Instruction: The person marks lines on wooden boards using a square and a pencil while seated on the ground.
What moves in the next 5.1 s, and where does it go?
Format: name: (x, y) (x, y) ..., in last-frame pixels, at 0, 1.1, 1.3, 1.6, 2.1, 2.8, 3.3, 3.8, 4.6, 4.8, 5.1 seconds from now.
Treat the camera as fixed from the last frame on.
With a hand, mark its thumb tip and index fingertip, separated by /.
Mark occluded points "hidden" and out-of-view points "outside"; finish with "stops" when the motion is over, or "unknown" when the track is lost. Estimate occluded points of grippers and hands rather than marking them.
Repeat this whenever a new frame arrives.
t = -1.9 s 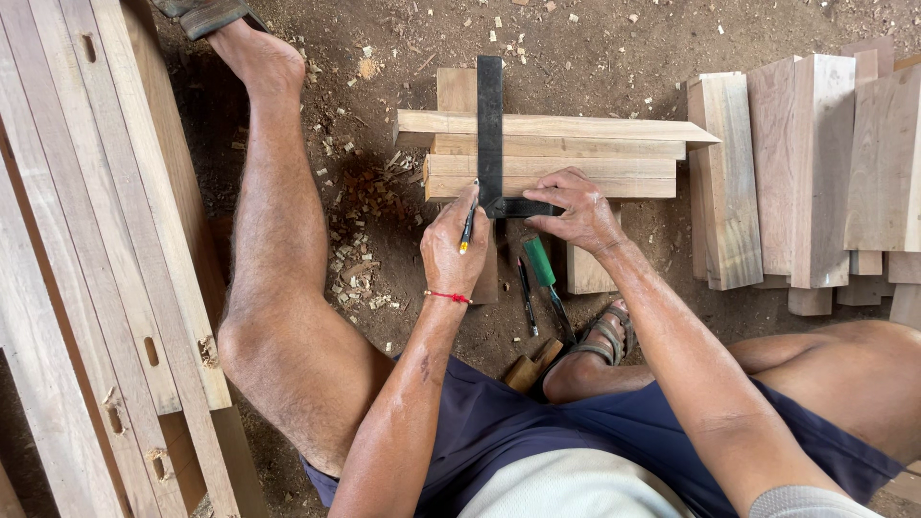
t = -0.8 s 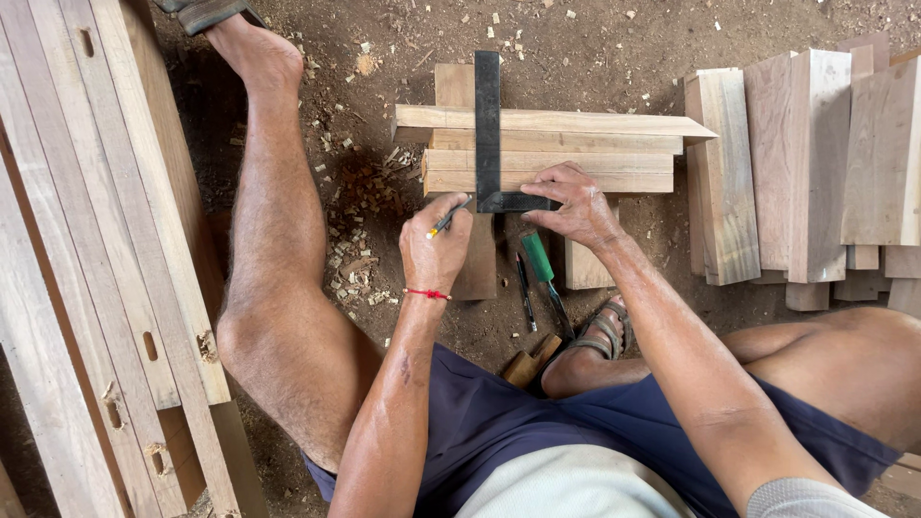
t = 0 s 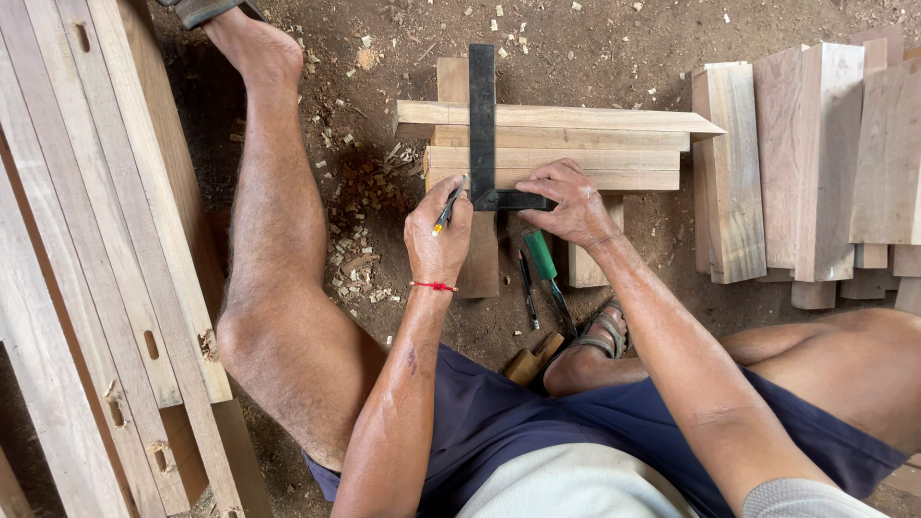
black metal try square: (484, 145) (484, 145) (477, 180) (474, 285) (504, 272) stops
dark pencil with yellow end: (448, 210) (462, 235) (431, 206) (418, 181) (534, 42) outside outside outside outside outside outside
short pale wooden board: (554, 180) (554, 180) (554, 180) (554, 180) (554, 180) (554, 180) (552, 187) (549, 201) (573, 193) (617, 125) (620, 96)
left hand: (460, 194)/(456, 176) (474, 230)/(477, 219) (451, 209)/(455, 201) (439, 169)/(451, 188) (556, 87)/(557, 109) outside outside outside outside outside outside
right hand: (524, 218)/(521, 188) (518, 216)/(517, 185) (516, 244)/(513, 220) (523, 299)/(510, 285) (556, 258)/(552, 256) (543, 213)/(571, 161) (550, 218)/(586, 169) (572, 213)/(577, 186) (601, 200)/(573, 186) (612, 138)/(612, 110) (617, 113)/(622, 81)

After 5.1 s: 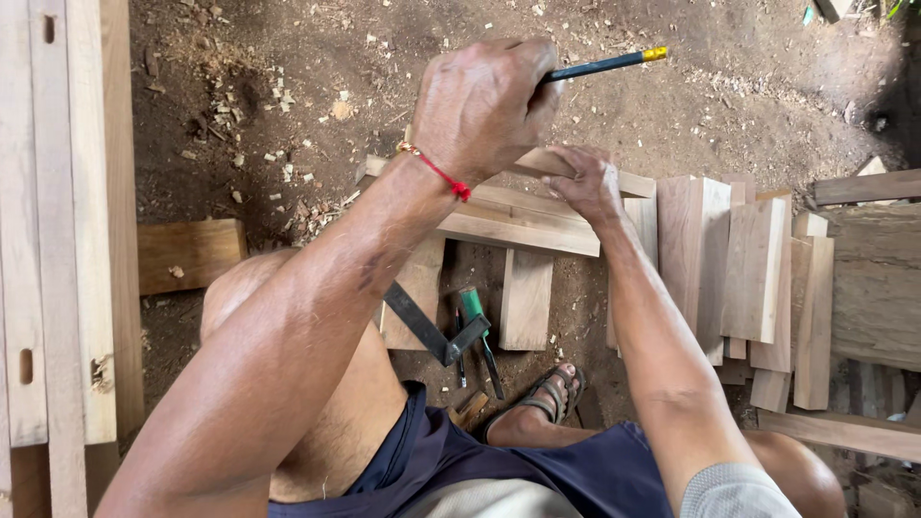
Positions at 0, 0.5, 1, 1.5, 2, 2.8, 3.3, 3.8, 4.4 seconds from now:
dark pencil with yellow end: (602, 65) (581, 55) (592, 76) (584, 74) (594, 116) (563, 143) (492, 125) (469, 162) (431, 176)
short pale wooden board: (544, 165) (502, 181) (507, 155) stops
short pinkish-brown wooden board: (676, 256) (676, 256) (676, 256) (676, 256) (742, 281) (655, 263) (687, 220) (586, 191) (552, 180)
left hand: (549, 82)/(530, 84) (531, 66)/(515, 76) (577, 73)/(570, 79) (558, 86)/(566, 98) (594, 137)/(588, 146) (568, 174)/(566, 172) (513, 170)/(528, 162) (503, 170)/(523, 176) (464, 172)/(488, 169)
right hand: (540, 179)/(546, 154) (498, 188)/(508, 162) (660, 219)/(684, 200) (698, 354)/(709, 345) (636, 326)/(680, 307) (624, 330)/(641, 326) (683, 292)/(686, 291) (661, 273)/(670, 253) (570, 296)/(590, 260)

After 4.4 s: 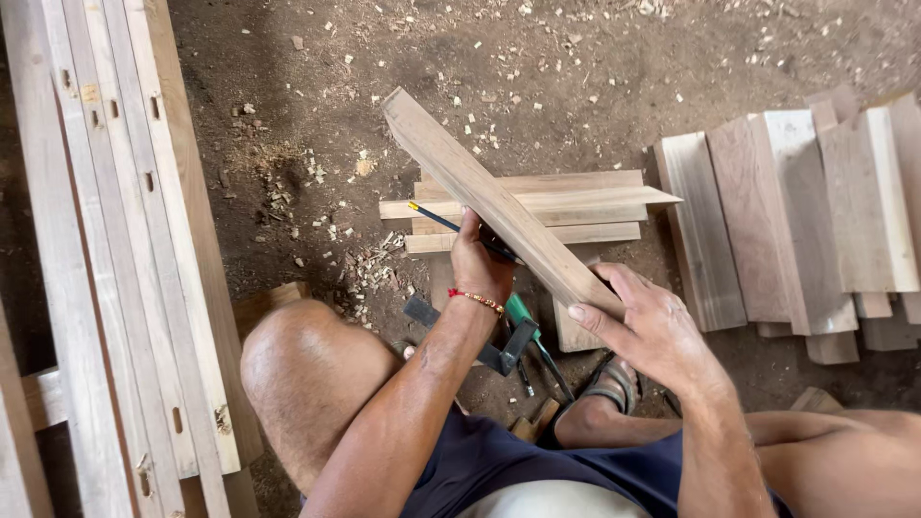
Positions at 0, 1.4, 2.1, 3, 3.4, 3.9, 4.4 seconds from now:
dark pencil with yellow end: (439, 219) (492, 220) (438, 222) (403, 227) (409, 227) (397, 231) (390, 227)
short pinkish-brown wooden board: (504, 209) (646, 257) (569, 260) (556, 251) (566, 242) (546, 244) (532, 237)
left hand: (467, 207)/(492, 197) (517, 238)/(515, 241) (460, 248)/(447, 238) (434, 243)/(432, 246) (437, 244)/(440, 242) (415, 246)/(424, 251) (415, 244)/(415, 243)
right hand: (570, 310)/(596, 267) (714, 268)/(685, 259) (619, 263)/(619, 270) (665, 245)/(666, 246) (669, 248)/(669, 239) (652, 248)/(663, 235) (639, 239)/(646, 224)

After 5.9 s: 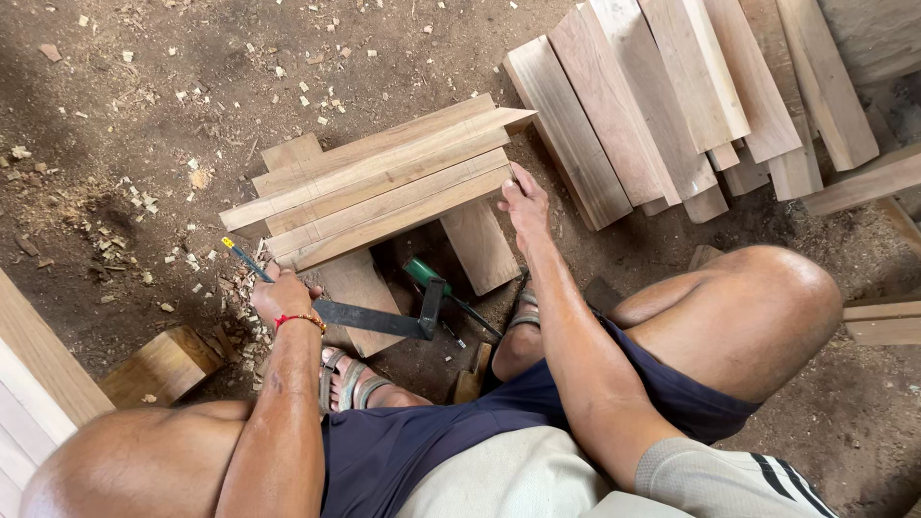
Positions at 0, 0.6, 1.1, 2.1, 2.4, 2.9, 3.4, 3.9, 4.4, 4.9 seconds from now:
black metal try square: (378, 321) (378, 321) (378, 321) (327, 206) (328, 205) (326, 205) stops
dark pencil with yellow end: (247, 260) (258, 242) (194, 250) (270, 272) (299, 281) (321, 283) (323, 286) (318, 286) (301, 288) (310, 284)
left hand: (285, 272)/(277, 263) (293, 256)/(292, 258) (250, 244)/(237, 231) (283, 246)/(287, 247) (307, 264)/(297, 253) (323, 273)/(304, 252) (323, 272)/(308, 251) (321, 279)/(311, 259) (303, 279)/(292, 261) (313, 275)/(295, 256)
right hand: (506, 182)/(512, 162) (505, 178)/(525, 157) (429, 316)/(407, 313) (382, 262)/(361, 235) (383, 264)/(359, 239) (383, 261)/(360, 240) (382, 262)/(360, 242) (382, 263)/(361, 241) stops

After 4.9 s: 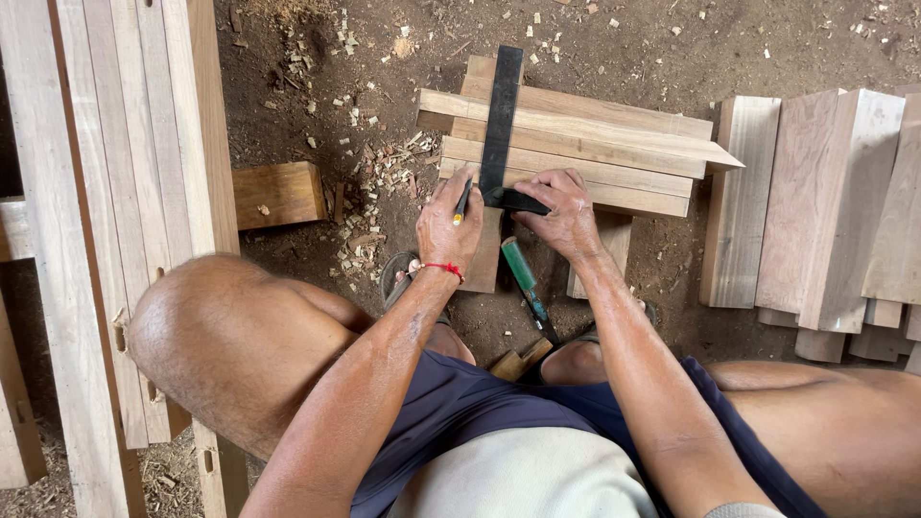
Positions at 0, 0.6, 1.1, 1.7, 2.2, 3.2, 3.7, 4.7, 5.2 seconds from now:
black metal try square: (498, 140) (496, 140) (496, 141) (554, 134) (616, 160) (625, 189) stops
dark pencil with yellow end: (463, 199) (466, 200) (465, 202) (585, 168) (699, 229) (694, 278) (680, 273) stops
left hand: (472, 192)/(467, 166) (476, 195)/(472, 167) (477, 196)/(475, 173) (596, 202)/(602, 186) (644, 265)/(649, 236) (575, 263)/(623, 237) stops
right hand: (517, 221)/(518, 189) (515, 221)/(516, 190) (516, 222)/(517, 191) (569, 205)/(563, 198) (663, 263)/(660, 273) (670, 242)/(671, 239) (662, 243)/(664, 233) (655, 243)/(655, 232) (656, 243)/(654, 233)

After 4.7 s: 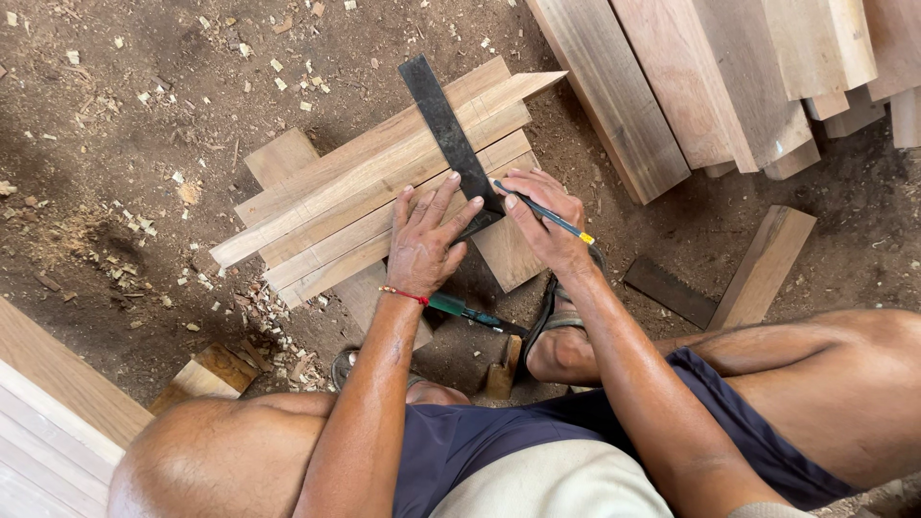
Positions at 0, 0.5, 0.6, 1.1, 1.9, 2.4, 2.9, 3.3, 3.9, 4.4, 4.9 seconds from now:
black metal try square: (452, 141) (452, 141) (452, 141) (453, 141) (457, 140) (461, 135) (461, 134) (461, 134) (438, 133) outside outside
dark pencil with yellow end: (544, 211) (545, 211) (544, 210) (552, 215) (555, 207) (553, 208) (550, 206) (555, 203) (554, 191) (406, 246) (410, 265)
short pinkish-brown wooden board: (407, 230) (407, 230) (407, 230) (407, 230) (407, 230) (407, 230) (407, 230) (407, 230) (407, 230) (406, 229) (397, 252)
right hand: (506, 199)/(501, 184) (508, 196)/(504, 182) (508, 197)/(504, 182) (509, 201)/(506, 189) (519, 190)/(516, 176) (522, 191)/(516, 178) (515, 189)/(510, 177) (526, 194)/(520, 192) (534, 164)/(532, 151) (405, 250)/(377, 216) (409, 266)/(384, 253)

